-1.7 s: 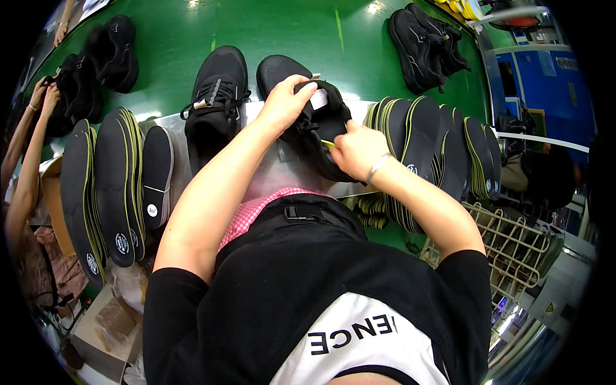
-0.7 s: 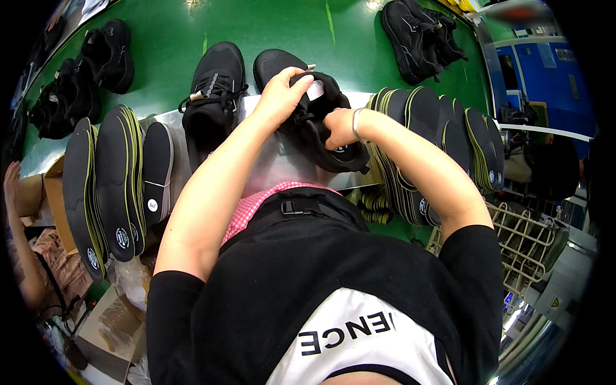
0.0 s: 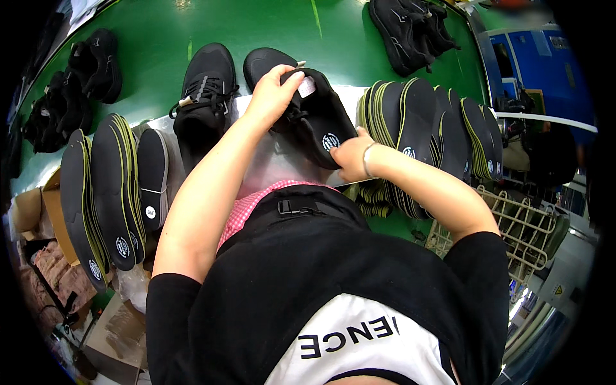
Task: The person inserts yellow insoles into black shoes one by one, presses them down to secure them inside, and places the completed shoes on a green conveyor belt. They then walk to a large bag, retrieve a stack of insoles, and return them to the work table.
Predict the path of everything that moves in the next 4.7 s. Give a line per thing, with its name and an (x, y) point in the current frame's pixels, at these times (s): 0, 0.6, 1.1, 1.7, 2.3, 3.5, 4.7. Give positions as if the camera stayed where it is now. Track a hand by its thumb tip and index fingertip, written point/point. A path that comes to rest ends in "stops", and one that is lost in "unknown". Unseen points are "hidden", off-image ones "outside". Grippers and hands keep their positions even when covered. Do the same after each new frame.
black sneaker: (204, 103) (204, 103) (204, 103) (204, 103) (204, 103) (207, 111) (152, 31)
black sneaker: (300, 106) (296, 107) (295, 104) (304, 112) (303, 110) (303, 110) (207, 32)
black and yellow insole: (323, 130) (325, 137) (325, 143) (326, 135) (326, 135) (326, 135) hidden
black sneaker: (398, 37) (398, 37) (398, 37) (398, 37) (398, 37) (398, 37) (387, 21)
left hand: (301, 75)/(296, 73) (302, 76)/(296, 75) (302, 78)/(298, 77) (306, 112)/(288, 77) (276, 209)/(280, 193) (227, 144)/(210, 129) (185, 52)/(168, 37)
right hand: (350, 168)/(345, 164) (313, 125)/(311, 120) (285, 112)/(283, 104) (328, 208)/(323, 199) (314, 205)/(313, 192) (364, 189)/(365, 163) (399, 46)/(410, 42)

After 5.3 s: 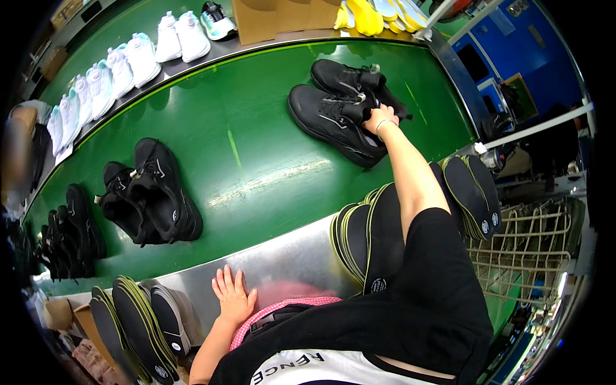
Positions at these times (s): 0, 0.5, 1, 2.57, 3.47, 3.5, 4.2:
black sneaker: (334, 123) (255, 201) (240, 281) (244, 275) (230, 278) (231, 280) (233, 271)
black sneaker: (358, 89) (291, 161) (278, 262) stops
black and yellow insole: (384, 236) (384, 236) (384, 236) (384, 236) (384, 236) (384, 236) (309, 298)
left hand: (254, 294)/(238, 272) (249, 276)/(233, 258) (251, 301)/(226, 277) (227, 255)/(221, 237) (203, 272)/(196, 258) (204, 273)/(196, 258) (218, 298)/(222, 259)
right hand: (365, 124)/(368, 113) (292, 190)/(301, 181) (277, 293)/(290, 290) (242, 249)/(242, 239) (343, 276)/(359, 253) (351, 264)/(371, 242) (322, 320)/(328, 303)

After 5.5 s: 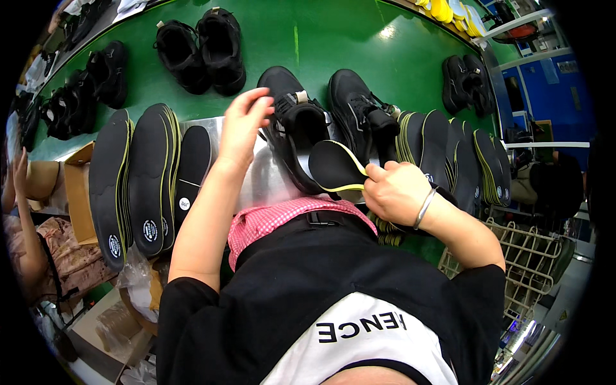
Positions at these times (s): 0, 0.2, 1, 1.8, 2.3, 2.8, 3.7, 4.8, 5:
black sneaker: (294, 123) (296, 129) (301, 131) (302, 133) (302, 133) (304, 133) (271, 115) stops
black sneaker: (362, 114) (362, 114) (362, 114) (362, 114) (362, 114) (362, 114) (355, 119) (342, 141) (341, 142)
black and yellow insole: (361, 177) (349, 164) (335, 153) (322, 142) (324, 152) (280, 151) stops
black and yellow insole: (464, 164) (464, 164) (464, 164) (464, 164) (464, 164) (464, 164) (464, 164) (471, 164) (441, 163)
left hand: (276, 102)/(269, 90) (318, 115)/(310, 94) (316, 102)/(304, 101) (313, 103)/(303, 100) (313, 103)/(304, 102) (293, 115)/(299, 102) (356, 143)/(333, 118) (359, 115)/(352, 111) (359, 109)/(348, 110)
right hand: (369, 194)/(380, 192) (354, 182)/(364, 178) (349, 179)/(358, 173) (329, 167)/(329, 164) (342, 184)/(337, 175) (348, 168)/(348, 154) (343, 154)/(344, 155) (467, 165)/(480, 162) (456, 174)/(448, 168)

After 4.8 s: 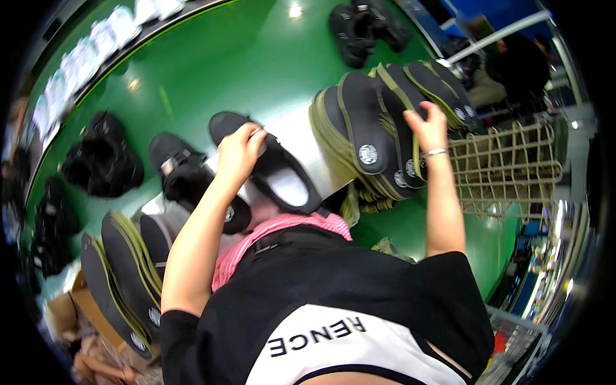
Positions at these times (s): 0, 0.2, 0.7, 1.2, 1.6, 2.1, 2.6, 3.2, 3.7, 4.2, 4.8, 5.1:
black and yellow insole: (409, 111) (365, 136) (197, 132) (197, 132) (157, 169) (115, 110) (253, 132) (269, 158) (327, 160) (332, 197) (306, 181) (291, 168)
left hand: (264, 132)/(258, 131) (263, 125)/(257, 129) (258, 129)/(259, 133) (245, 155)/(227, 131) (154, 178)/(133, 177) (112, 128)/(106, 115) (243, 152)/(253, 134) (246, 127)/(249, 109) (301, 139)/(292, 118) (267, 136)/(261, 130) (261, 131)/(255, 130) (261, 132)/(255, 131)
right hand: (406, 114)/(420, 103) (385, 141)/(378, 136) (337, 182)/(340, 193) (315, 165)/(316, 172) (319, 170)/(319, 174) (334, 129)/(329, 129) (276, 196)/(283, 161) (288, 201)/(293, 180) (343, 192)/(339, 186) (315, 196)/(325, 196) (320, 207)/(332, 197) (291, 186)/(297, 180)

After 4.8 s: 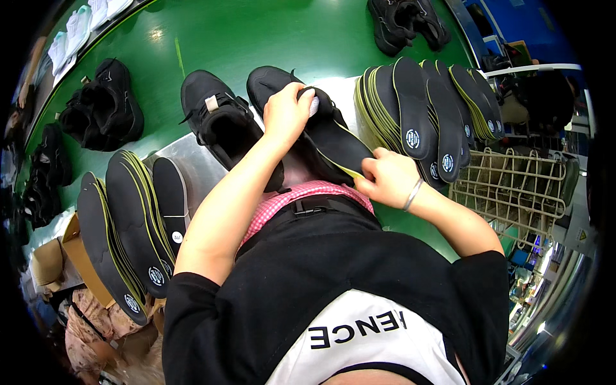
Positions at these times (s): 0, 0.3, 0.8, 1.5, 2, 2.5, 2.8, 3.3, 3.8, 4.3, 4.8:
black sneaker: (225, 125) (225, 125) (225, 125) (225, 125) (225, 125) (232, 125) (219, 120) (158, 60) (147, 73) stops
black sneaker: (300, 120) (300, 121) (301, 123) (302, 122) (301, 122) (283, 101) (268, 98) (198, 59) (185, 55) stops
black and yellow insole: (342, 152) (325, 135) (320, 136) (324, 144) (324, 143) (301, 130) (278, 130) hidden hidden hidden hidden
black sneaker: (390, 24) (390, 24) (390, 24) (390, 24) (390, 24) (390, 24) (390, 24) (403, 9) (378, 14) (303, 95) (293, 118)
left hand: (312, 90)/(303, 88) (313, 91)/(304, 89) (312, 93)/(303, 90) (308, 94)/(303, 91) (305, 93)/(307, 93) (264, 135)/(248, 129) (262, 127)/(233, 139) (175, 60)/(161, 72) (215, 78)/(202, 60) (306, 116)/(270, 80) (286, 109)/(280, 93)
right hand: (360, 181)/(372, 174) (329, 153)/(336, 149) (330, 159)/(331, 151) (344, 180)/(341, 171) (346, 184)/(338, 174) (312, 165)/(308, 160) (279, 179)/(281, 161) (369, 41)/(376, 29) (357, 35)/(363, 33) (326, 166)/(335, 152) (306, 107)/(305, 94)

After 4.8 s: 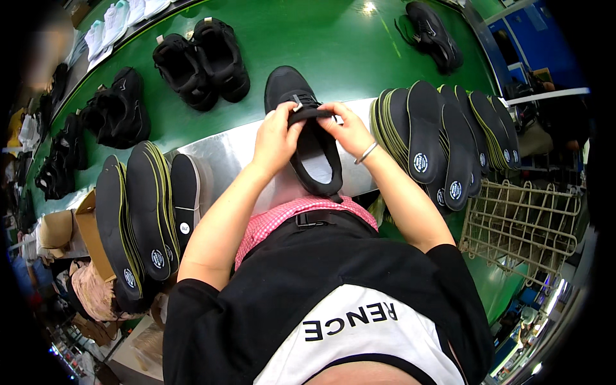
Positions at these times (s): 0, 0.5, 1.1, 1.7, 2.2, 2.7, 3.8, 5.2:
black sneaker: (303, 132) (301, 132) (301, 133) (303, 133) (301, 134) (293, 142) (296, 128) (301, 131)
black and yellow insole: (424, 131) (424, 131) (424, 131) (424, 131) (421, 127) (333, 123) (363, 186) (325, 147)
left hand: (300, 123)/(295, 107) (299, 103)/(299, 102) (298, 103)/(297, 100) (301, 103)/(297, 103) (302, 104)/(295, 104) (335, 107)/(334, 92) (307, 108)/(302, 102) (305, 107)/(299, 104)
right hand: (319, 123)/(320, 111) (317, 97)/(316, 110) (315, 151)/(323, 121) (399, 98)/(402, 100) (405, 131)/(432, 122) (371, 157)/(369, 143) (381, 206)/(394, 202) (338, 169)/(347, 166)

